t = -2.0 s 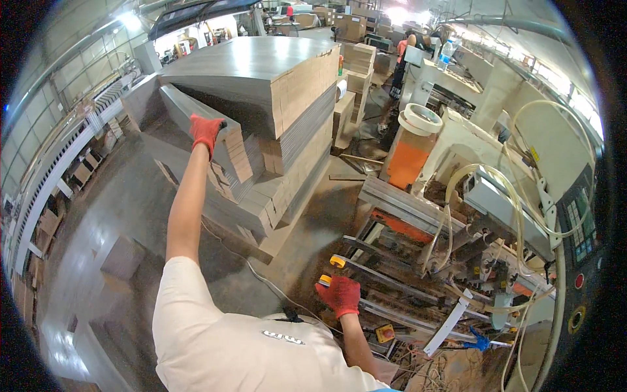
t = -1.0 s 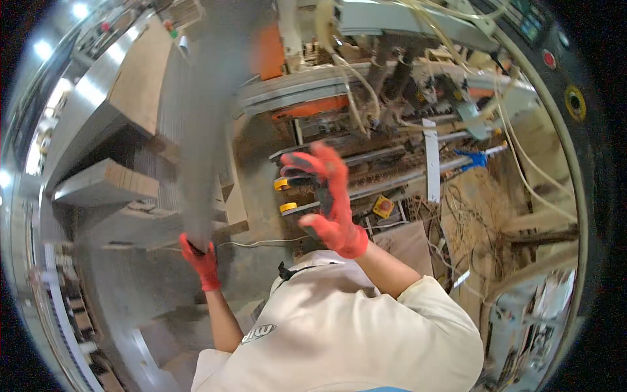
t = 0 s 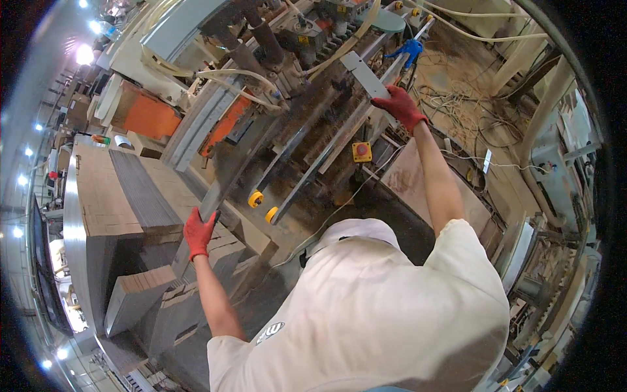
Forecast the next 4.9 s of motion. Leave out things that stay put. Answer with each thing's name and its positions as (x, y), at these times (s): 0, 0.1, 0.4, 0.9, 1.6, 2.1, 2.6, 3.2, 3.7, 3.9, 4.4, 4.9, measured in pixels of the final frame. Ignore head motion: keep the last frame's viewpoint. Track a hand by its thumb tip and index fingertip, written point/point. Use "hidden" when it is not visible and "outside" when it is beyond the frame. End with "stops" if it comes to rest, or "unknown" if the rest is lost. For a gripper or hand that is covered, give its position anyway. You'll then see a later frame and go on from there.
long gray laminated board: (218, 189) (218, 189) (218, 188) (220, 188) (220, 182) (219, 181) (219, 184) (217, 183) (219, 183) (218, 186) (240, 195) (318, 276)
short white strip with holes: (367, 78) (367, 83) (350, 94) (347, 92) (345, 91) (344, 93) (344, 95) (343, 94) (346, 95) (348, 95) (368, 82) (369, 87)
left hand: (215, 213)/(199, 214) (214, 211)/(199, 212) (212, 208)/(197, 205) (215, 210)/(198, 207) (213, 208)/(195, 205) (211, 212)/(194, 208) (210, 213)/(191, 208) (211, 213)/(192, 208) (214, 211)/(199, 197) (215, 211)/(200, 197) (236, 235)/(221, 223) (309, 342)/(302, 350)
right hand: (373, 99)/(379, 91) (381, 107)/(381, 96) (362, 105)/(360, 91) (351, 100)/(361, 105) (359, 98)/(359, 94) (358, 107)/(358, 98) (357, 104)/(358, 99) (353, 101)/(356, 97) (361, 105)/(354, 86) (359, 100)/(361, 99) (374, 91)/(377, 80) (311, 208)/(311, 196)

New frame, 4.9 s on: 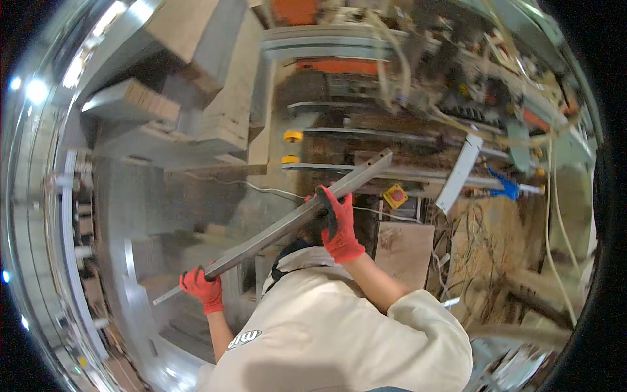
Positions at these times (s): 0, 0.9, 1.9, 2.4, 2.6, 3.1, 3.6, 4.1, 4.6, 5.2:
long gray laminated board: (269, 235) (215, 340) hidden hidden hidden hidden hidden hidden hidden hidden
long gray laminated board: hidden hidden hidden (98, 130) (102, 125) (122, 108) (153, 133) (281, 145) (305, 116) (283, 92)
short white strip with holes: (459, 173) (459, 173) (459, 173) (459, 173) (459, 173) (459, 173) (459, 173) (459, 173) (466, 163) (442, 156)
left hand: (211, 266)/(200, 267) (245, 341)/(247, 350) (214, 277)/(208, 280) (139, 98)/(123, 97) (135, 88)/(124, 91) (147, 106)/(145, 104) (164, 134)/(170, 120) (226, 164)/(213, 150) (265, 129)/(257, 112) (273, 98)/(266, 87)
right hand: (322, 190)/(332, 182) (339, 119)/(332, 107) (308, 151)/(313, 133) (295, 168)/(312, 152) (291, 170)/(307, 157) (296, 170)/(311, 159) (298, 165)/(306, 152) (343, 162)/(362, 140) (451, 174)/(471, 178) (437, 171)/(446, 167)

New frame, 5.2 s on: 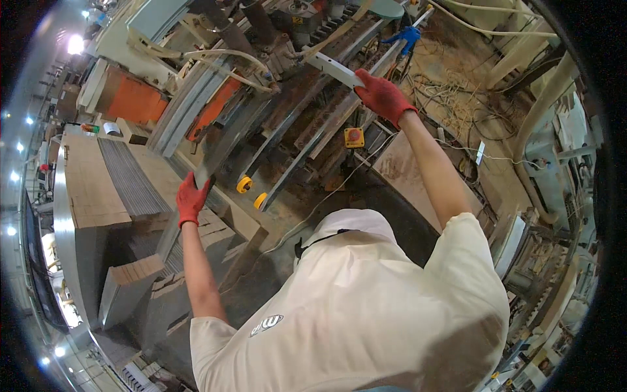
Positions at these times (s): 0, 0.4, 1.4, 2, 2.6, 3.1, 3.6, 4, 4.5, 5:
long gray laminated board: (208, 167) (209, 167) (210, 165) (213, 162) (214, 159) (215, 158) (208, 164) (211, 168) (263, 200) (317, 294)
short white strip with holes: (346, 75) (347, 76) (347, 75) (341, 77) (341, 78) (342, 77) (340, 79) (359, 70) stops
left hand: (207, 178)/(195, 176) (211, 178)/(198, 175) (212, 176)/(195, 170) (210, 178)/(196, 176) (210, 179)/(195, 175) (214, 176)/(198, 175) (213, 182)/(198, 172) (213, 183)/(198, 171) (250, 247)/(228, 238) (333, 362)/(328, 375)
right hand: (356, 88)/(359, 79) (354, 79)/(360, 84) (357, 88)/(355, 77) (355, 88)/(357, 80) (354, 85)/(358, 88) (354, 88)/(358, 84) (352, 90)/(353, 80) (361, 76)/(365, 65) (331, 148)/(330, 129) (286, 210)/(280, 211)

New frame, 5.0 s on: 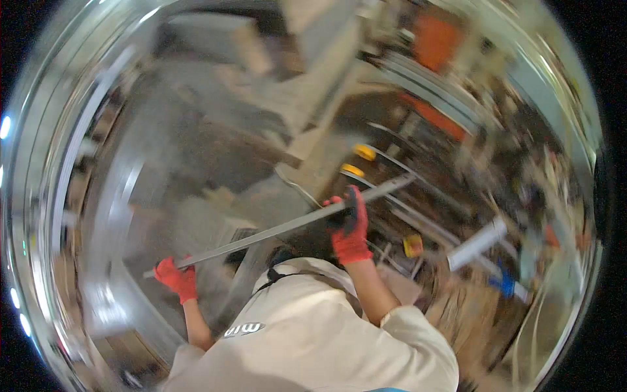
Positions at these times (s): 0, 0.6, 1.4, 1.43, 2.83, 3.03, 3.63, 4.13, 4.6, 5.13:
long gray laminated board: (266, 234) (182, 279) hidden hidden hidden hidden hidden hidden hidden hidden
long gray laminated board: hidden hidden hidden hidden (208, 39) (239, 38) (266, 13) (381, 160) (374, 115) (378, 112)
left hand: (191, 258)/(177, 256) (223, 311)/(215, 319) (187, 301)/(180, 306) (190, 296)/(182, 300) (227, 38)/(228, 39) (261, 64)/(269, 63) (295, 111)/(289, 98) (329, 151)/(333, 129) (360, 120)/(362, 105) (370, 117)/(368, 102)
right hand: (352, 197)/(348, 189) (242, 222)/(240, 220) (247, 218)/(246, 213) (254, 216)/(253, 211) (388, 167)/(400, 162) (388, 168)/(400, 162) (425, 160)/(433, 146) (434, 200)/(445, 207) (459, 246)/(471, 253) (454, 253)/(467, 250)

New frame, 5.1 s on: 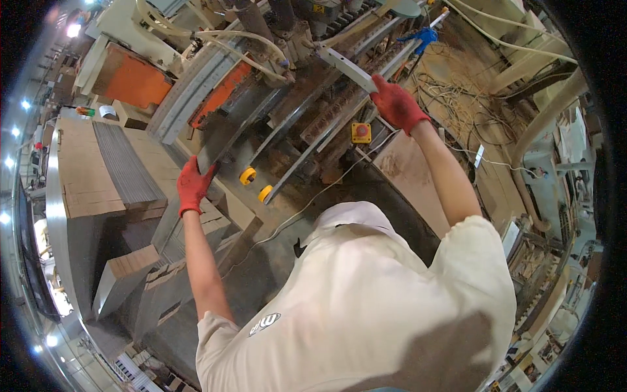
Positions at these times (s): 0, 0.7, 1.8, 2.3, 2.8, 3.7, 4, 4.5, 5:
long gray laminated board: (211, 154) (213, 147) (215, 146) (213, 148) (211, 150) (210, 153) (209, 156) (280, 212) (327, 296)
short white strip with holes: (356, 73) (354, 71) (354, 72) (354, 72) (353, 75) (357, 73) (377, 65) stops
left hand: (214, 164)/(199, 163) (212, 164)/(196, 160) (212, 164)/(197, 160) (210, 166)/(195, 161) (209, 168)/(194, 161) (208, 179)/(194, 160) (209, 179)/(195, 161) (265, 267)/(245, 262) (352, 350)/(347, 363)
right hand: (373, 94)/(372, 78) (370, 86)/(369, 78) (368, 75)/(368, 90) (368, 82)/(373, 97) (366, 85)/(366, 88) (374, 98)/(373, 83) (379, 78)/(383, 65) (337, 157)/(333, 136) (284, 160)/(272, 173)

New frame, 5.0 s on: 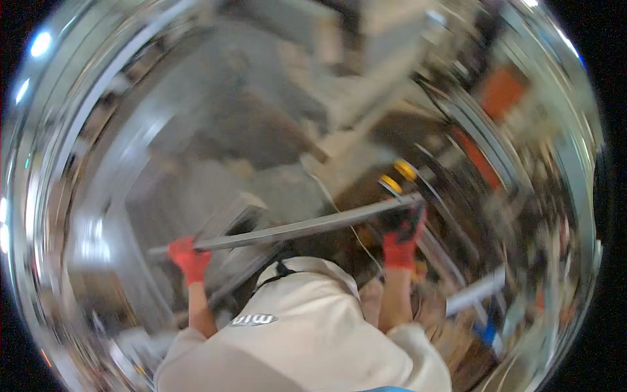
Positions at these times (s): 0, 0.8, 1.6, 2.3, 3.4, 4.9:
long gray laminated board: (284, 232) (160, 258) hidden hidden hidden hidden
long gray laminated board: hidden hidden hidden (295, 9) (441, 86) (425, 141)
left hand: (204, 246)/(192, 240) (180, 275)/(174, 281) (234, 193)/(222, 186) (338, 21)/(329, 14) (354, 133)/(351, 107) (412, 140)/(412, 125)
right hand: (422, 210)/(410, 196) (395, 185)/(407, 176) (419, 204)/(430, 203) (390, 203)/(404, 206) (468, 201)/(475, 181) (457, 291)/(466, 294)

